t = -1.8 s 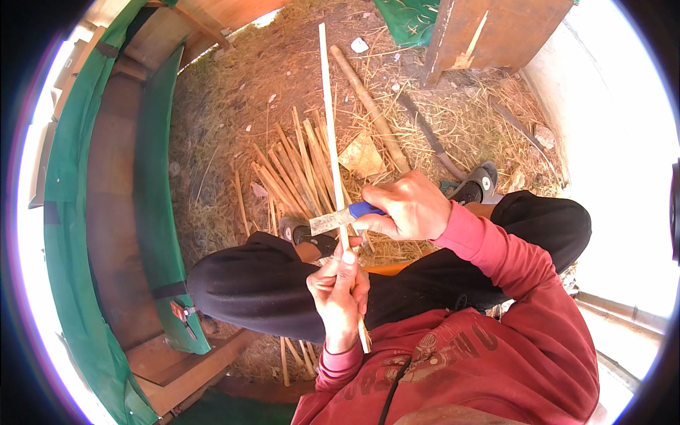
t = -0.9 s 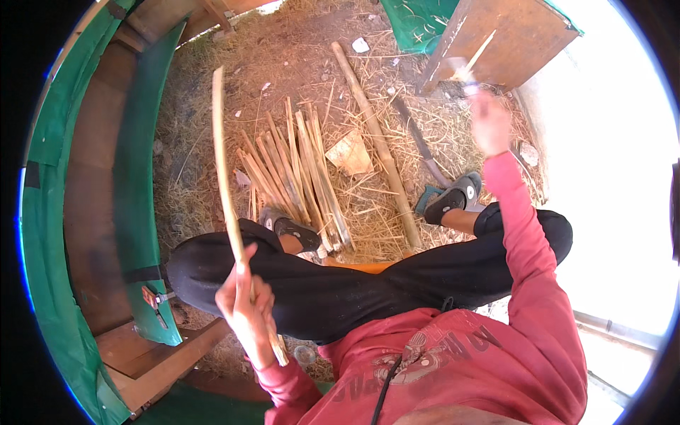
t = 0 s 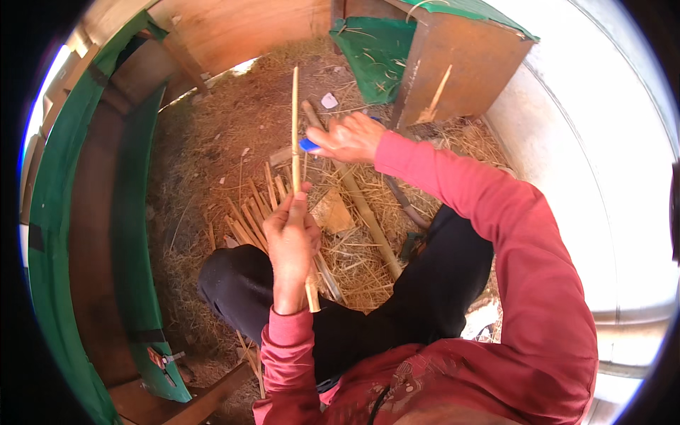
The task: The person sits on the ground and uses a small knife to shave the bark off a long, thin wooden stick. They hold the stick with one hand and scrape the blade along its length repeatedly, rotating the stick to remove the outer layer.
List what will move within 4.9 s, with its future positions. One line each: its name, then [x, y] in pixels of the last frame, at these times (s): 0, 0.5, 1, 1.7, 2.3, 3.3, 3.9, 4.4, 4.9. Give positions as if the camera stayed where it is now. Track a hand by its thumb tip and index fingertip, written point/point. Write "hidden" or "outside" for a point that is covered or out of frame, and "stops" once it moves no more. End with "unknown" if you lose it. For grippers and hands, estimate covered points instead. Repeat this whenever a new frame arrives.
long thin pale wooden stick: [296, 186] [295, 146] [286, 139] [270, 172] [255, 165] [288, 163] [274, 153] [302, 153] [282, 165]
blue-handled utility knife: [308, 145] [382, 88] [315, 144] [343, 56] [283, 173] [300, 133] [309, 143] [349, 69] [308, 153]
left hand: [298, 194]/[312, 188] [300, 194]/[304, 172] [299, 196]/[305, 193] [291, 221]/[294, 215] [273, 224]/[274, 200] [309, 225]/[292, 202] [289, 224]/[312, 236] [300, 226]/[322, 248] [286, 222]/[305, 243]
right hand: [324, 134]/[332, 126] [373, 103]/[377, 88] [314, 166]/[313, 137] [334, 65]/[349, 64] [283, 190]/[287, 160] [280, 152]/[284, 155] [300, 163]/[313, 145] [342, 77]/[357, 74] [306, 171]/[324, 152]

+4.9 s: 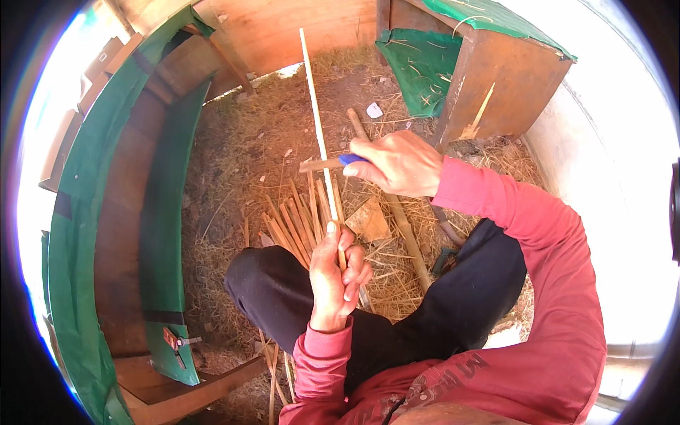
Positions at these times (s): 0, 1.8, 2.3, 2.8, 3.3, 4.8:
long thin pale wooden stick: [326, 170] [309, 185] [299, 184] [308, 181] [313, 178] [303, 182]
blue-handled utility knife: [352, 160] [326, 180] [367, 90] [335, 189] [352, 141] [363, 65]
left hand: [326, 224]/[343, 246] [302, 227]/[309, 258] [294, 231]/[309, 257] [303, 227]/[322, 259] [324, 241]/[348, 256] [309, 252]/[330, 281]
right hand: [349, 177]/[367, 160] [324, 193]/[340, 168] [363, 103]/[381, 102] [339, 201]/[352, 179] [348, 160]/[360, 147] [350, 89]/[367, 85]

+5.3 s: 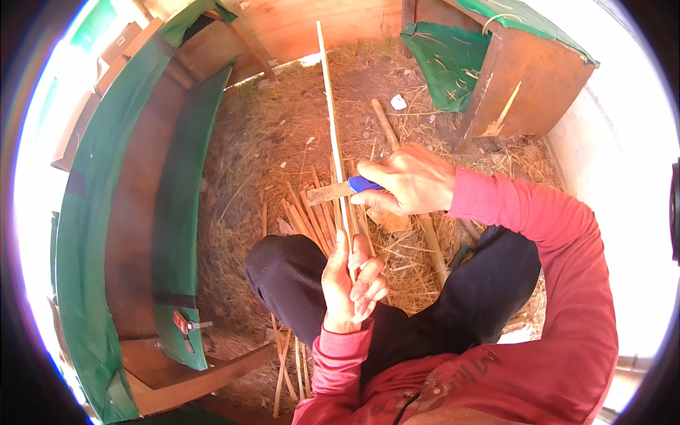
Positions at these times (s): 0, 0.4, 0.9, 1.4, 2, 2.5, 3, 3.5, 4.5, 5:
long thin pale wooden stick: [338, 168] [343, 169] [331, 180] [310, 184] [343, 157] [335, 164] [329, 158] [333, 160] [328, 166] [323, 139]
blue-handled utility knife: [361, 185] [387, 89] [350, 173] [389, 93] [399, 66] [359, 170] [380, 104] [365, 88] [419, 53] [356, 184]
left hand: [334, 233]/[352, 266] [337, 236]/[358, 271] [329, 231]/[351, 261] [309, 247]/[333, 279] [328, 218]/[344, 263] [337, 218]/[352, 258] [332, 211]/[348, 245] [353, 222]/[360, 259] [345, 232]/[365, 250] [338, 222]/[360, 221]
right hand: [362, 202]/[376, 178] [374, 110]/[397, 106] [352, 188]/[367, 163] [382, 106]/[399, 104] [386, 82]/[407, 85] [362, 178]/[375, 156] [371, 119]/[391, 113] [372, 90]/[392, 87] [404, 64]/[420, 67] [355, 200]/[366, 174]

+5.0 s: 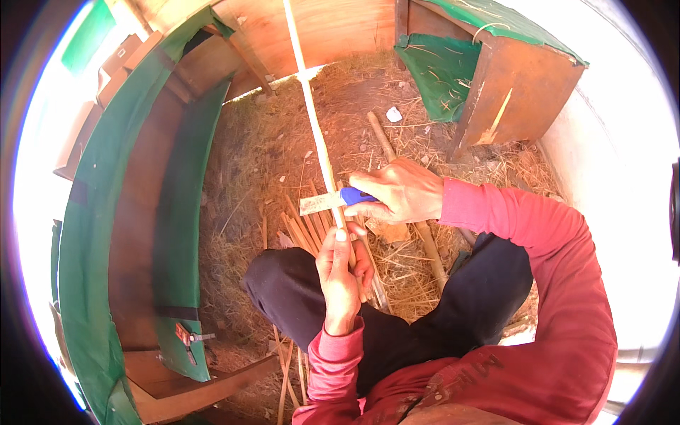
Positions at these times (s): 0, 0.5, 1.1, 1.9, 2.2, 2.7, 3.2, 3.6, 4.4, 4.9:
long thin pale wooden stick: [322, 154] [329, 167] [328, 162] [357, 176] [356, 196] [363, 191] [361, 200] [361, 199] [357, 185] [368, 196]
blue-handled utility knife: [354, 195] [350, 179] [389, 159] [388, 206] [420, 108] [392, 208] [402, 189] [395, 205] [392, 196] [393, 175]
left hand: [338, 232]/[359, 231] [332, 225]/[353, 234] [359, 257]/[367, 253] [367, 267]/[383, 263] [370, 279]/[390, 278] [365, 279]/[388, 280] [360, 278]/[375, 301] [357, 279]/[369, 306] [366, 283]/[380, 304] [375, 289]/[388, 308]
right hand: [353, 211]/[363, 186] [350, 193]/[363, 167] [380, 179]/[395, 158] [379, 219]/[396, 197] [406, 122]/[421, 130] [387, 219]/[402, 201] [397, 195]/[410, 182] [387, 215]/[414, 199] [383, 199]/[407, 191] [384, 185]/[408, 179]

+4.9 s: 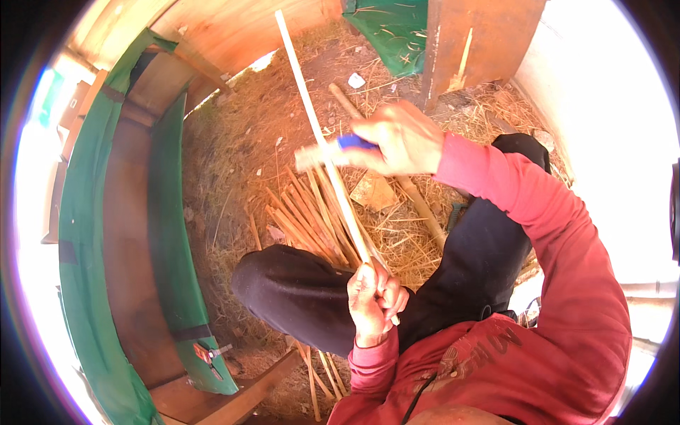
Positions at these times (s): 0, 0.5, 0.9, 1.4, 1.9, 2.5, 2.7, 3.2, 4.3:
long thin pale wooden stick: [331, 170] [329, 178] [338, 180] [329, 189] [329, 196] [355, 234] [343, 220] [336, 222] [311, 224]
blue-handled utility knife: [353, 142] [356, 174] [355, 90] [356, 180] [348, 152] [437, 5] [352, 83] [346, 105] [354, 176]
left hand: [360, 268]/[380, 285] [351, 272]/[371, 297] [368, 282]/[386, 309] [355, 283]/[370, 312] [353, 280]/[368, 310] [367, 312]/[377, 338] [357, 300]/[368, 330] [358, 302]/[373, 336] [340, 295]/[365, 321]
right hand: [345, 155]/[371, 143] [350, 184]/[374, 164] [345, 99]/[367, 99] [353, 200]/[379, 179] [342, 173]/[373, 156] [424, 0]/[437, 27] [351, 97]/[374, 99] [340, 117]/[366, 117] [349, 189]/[367, 169]

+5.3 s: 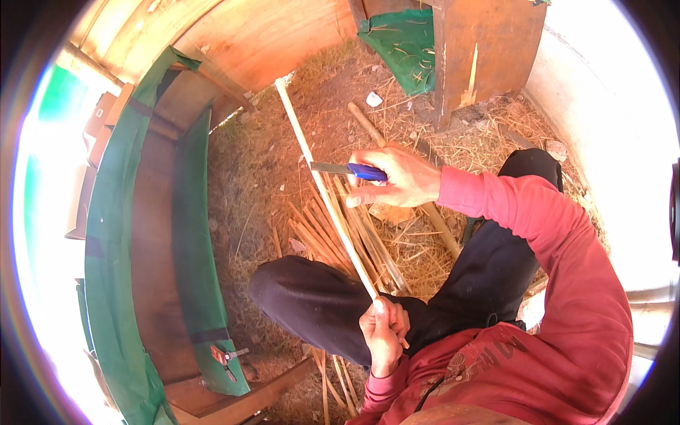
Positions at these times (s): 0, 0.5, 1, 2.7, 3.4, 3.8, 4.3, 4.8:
long thin pale wooden stick: [333, 215] [360, 204] [361, 210] [310, 189] [324, 191] [330, 206] [322, 203] [323, 197]
blue-handled utility knife: [363, 171] [379, 152] [400, 92] [362, 152] [352, 197] [346, 195] [352, 197] [354, 209]
left hand: [376, 300]/[392, 322] [385, 300]/[396, 321] [386, 299]/[394, 322] [350, 275]/[377, 288] [351, 261]/[378, 293] [354, 259]/[380, 289] [345, 264]/[373, 291] [344, 261]/[372, 289]
right hand: [351, 201]/[364, 184] [357, 179]/[370, 176] [371, 111]/[374, 122] [361, 172]/[368, 157] [360, 206]/[353, 183] [356, 187]/[356, 171] [353, 204]/[358, 189] [355, 220]/[358, 206]

